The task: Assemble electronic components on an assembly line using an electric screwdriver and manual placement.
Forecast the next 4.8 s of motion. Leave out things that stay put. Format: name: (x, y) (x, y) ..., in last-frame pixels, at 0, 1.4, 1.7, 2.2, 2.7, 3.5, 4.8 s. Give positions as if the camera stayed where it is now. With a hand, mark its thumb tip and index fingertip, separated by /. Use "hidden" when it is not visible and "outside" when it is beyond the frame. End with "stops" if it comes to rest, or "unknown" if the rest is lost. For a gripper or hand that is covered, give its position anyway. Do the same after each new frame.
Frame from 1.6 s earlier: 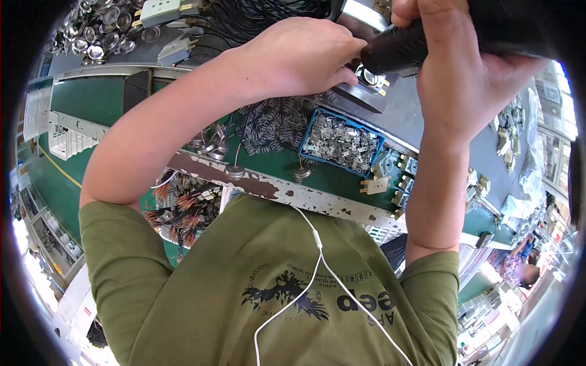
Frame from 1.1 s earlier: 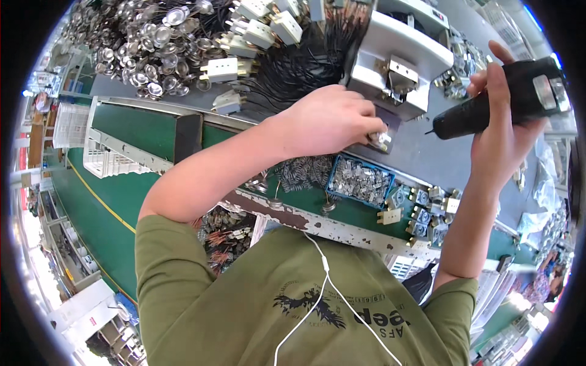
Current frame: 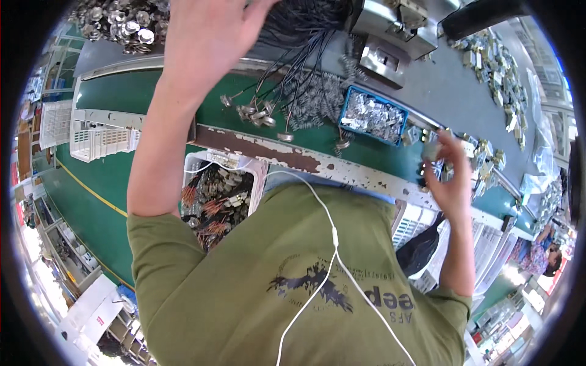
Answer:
switch housing with brass terminals: (431, 149) (385, 58) (385, 56) hidden hidden (393, 58) (393, 58)
round metal cap with black lead: hidden hidden hidden hidden hidden (385, 133) (407, 115)
left hand: outside (337, 54)/(340, 47) (353, 45)/(356, 32) (352, 46)/(374, 22) (304, 78)/(314, 78) (298, 76)/(301, 74) (387, 60)/(389, 51)
right hand: (428, 164)/(434, 138) (388, 70)/(388, 53) (384, 66)/(384, 45) (365, 47)/(360, 52) (362, 46)/(367, 45) (382, 90)/(385, 66) (391, 135)/(395, 100)

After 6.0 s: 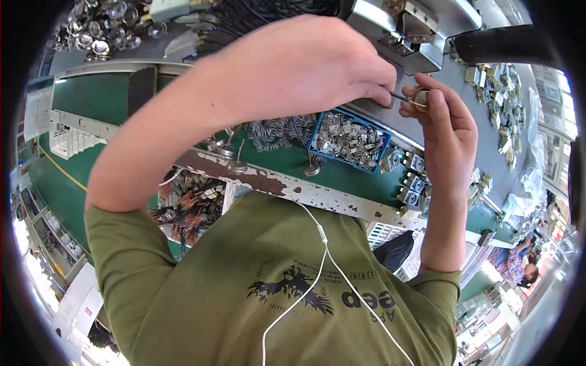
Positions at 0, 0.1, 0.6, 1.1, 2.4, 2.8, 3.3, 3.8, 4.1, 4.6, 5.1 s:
black electric screwdriver: (508, 46) (508, 46) (508, 46) (508, 46) (499, 50) (517, 73) (529, 53) (513, 40) (508, 28) (507, 80) (499, 77)
round metal cap with black lead: (421, 100) (381, 123) (401, 92) (396, 111) (370, 75) (375, 77) (376, 78) (376, 77) (374, 79) hidden hidden
left hand: (356, 100)/(361, 91) (350, 103)/(347, 95) (344, 77)/(350, 72) (358, 106)/(348, 93) (356, 79)/(370, 67) (359, 79)/(372, 68) (353, 77)/(373, 70) (355, 75)/(376, 68) (354, 82)/(372, 70) (359, 79)/(376, 66) (362, 81)/(376, 67)
right hand: (424, 95)/(402, 80) (385, 116)/(368, 107) (420, 87)/(397, 75) (381, 125)/(392, 90) (531, 78)/(536, 68) unknown

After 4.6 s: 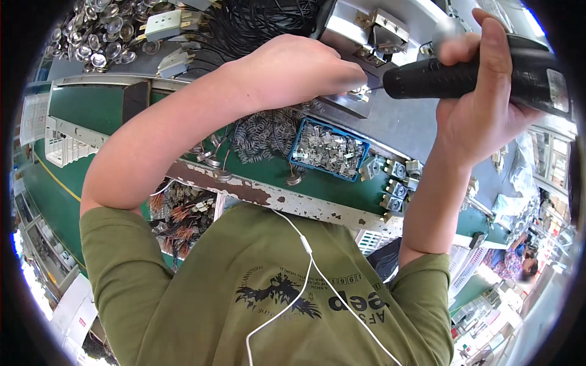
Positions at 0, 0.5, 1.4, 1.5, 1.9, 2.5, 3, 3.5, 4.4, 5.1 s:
black electric screwdriver: (476, 78) (469, 76) (445, 73) (445, 73) (457, 90) (496, 72) (486, 27) (488, 71) (406, 37) (433, 24)
left hand: (338, 91)/(355, 77) (340, 92)/(354, 78) (335, 89)/(349, 80) (335, 89)/(348, 80) (339, 94)/(356, 83) (344, 166)/(345, 156) (334, 159)/(344, 153) (337, 88)/(333, 80) (335, 90)/(334, 78) (333, 91)/(327, 75)
right hand: (492, 34)/(489, 23) (469, 21)/(469, 19) (467, 35)/(462, 30) (468, 38)/(464, 32) (500, 81)/(501, 77) (535, 56)/(540, 59) unknown

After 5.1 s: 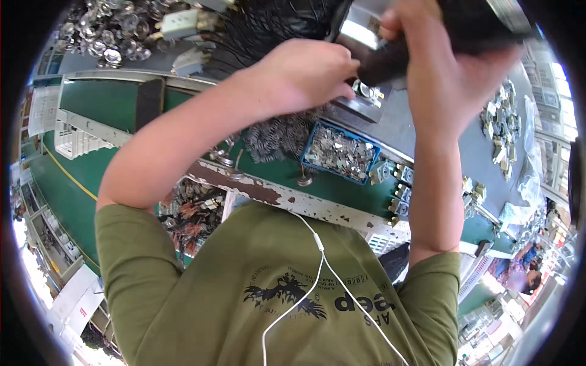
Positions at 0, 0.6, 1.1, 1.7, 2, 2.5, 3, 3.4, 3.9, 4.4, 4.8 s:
black electric screwdriver: (444, 35) (487, 57) stops
switch housing with brass terminals: (382, 172) (382, 172) (382, 172) (376, 175) (412, 139) (360, 88) (367, 94) stops
round metal cap with black lead: hidden hidden hidden hidden hidden hidden hidden hidden (297, 187) (370, 164) (386, 168)
left hand: (346, 97)/(340, 80) (352, 80)/(375, 74) outside (302, 75)/(312, 65) (296, 51)/(308, 35) (248, 97)/(269, 89) (230, 111)/(236, 110) (227, 109)/(235, 110) (264, 125)/(283, 118) (311, 81)/(327, 69) (316, 41)/(332, 31)

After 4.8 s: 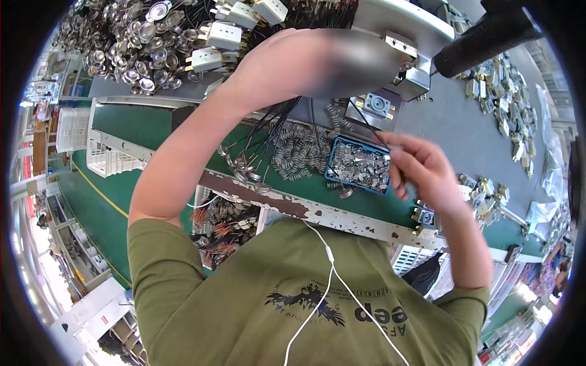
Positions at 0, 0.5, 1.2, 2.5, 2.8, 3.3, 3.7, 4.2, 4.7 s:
black electric screwdriver: (485, 41) (485, 41) (485, 41) (485, 41) (485, 41) (485, 41) (485, 41) (485, 41) (501, 90)
round metal cap with black lead: (403, 174) (404, 172) hidden (419, 112) (387, 128) (381, 133) (367, 147) (379, 105) (379, 105)
left hand: (328, 62)/(339, 52) (370, 105)/(383, 99) (375, 110)/(377, 102) (364, 130)/(368, 122) (353, 117)/(352, 109) (360, 135)/(353, 116) (346, 145)/(371, 131) (364, 110)/(376, 97) (363, 110)/(379, 97)
right hand: (390, 158)/(374, 142) (389, 160)/(386, 146) (391, 180)/(395, 165) (420, 121)/(410, 98) (393, 124)/(378, 113) (383, 140)/(380, 115) (393, 139)/(399, 100) (531, 109)/(536, 76) unknown

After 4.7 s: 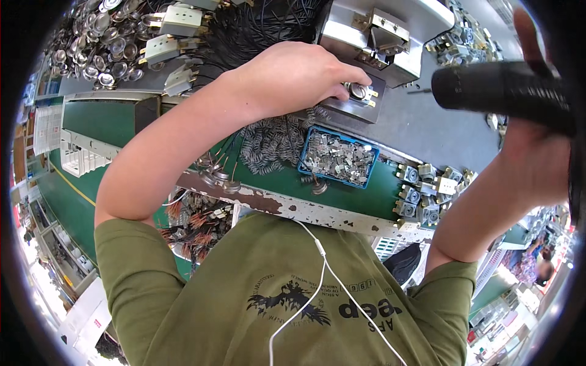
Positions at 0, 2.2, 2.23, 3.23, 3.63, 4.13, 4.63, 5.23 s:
black electric screwdriver: (505, 90) (496, 91) (494, 88) (456, 71) (483, 99) (506, 51) (508, 31) (506, 70)
left hand: (340, 96)/(359, 82) (348, 97)/(360, 80) (349, 98)/(360, 81) (346, 98)/(359, 83) (349, 148)/(354, 144) (338, 170)/(348, 164) (347, 168)/(353, 162) (344, 99)/(338, 90)

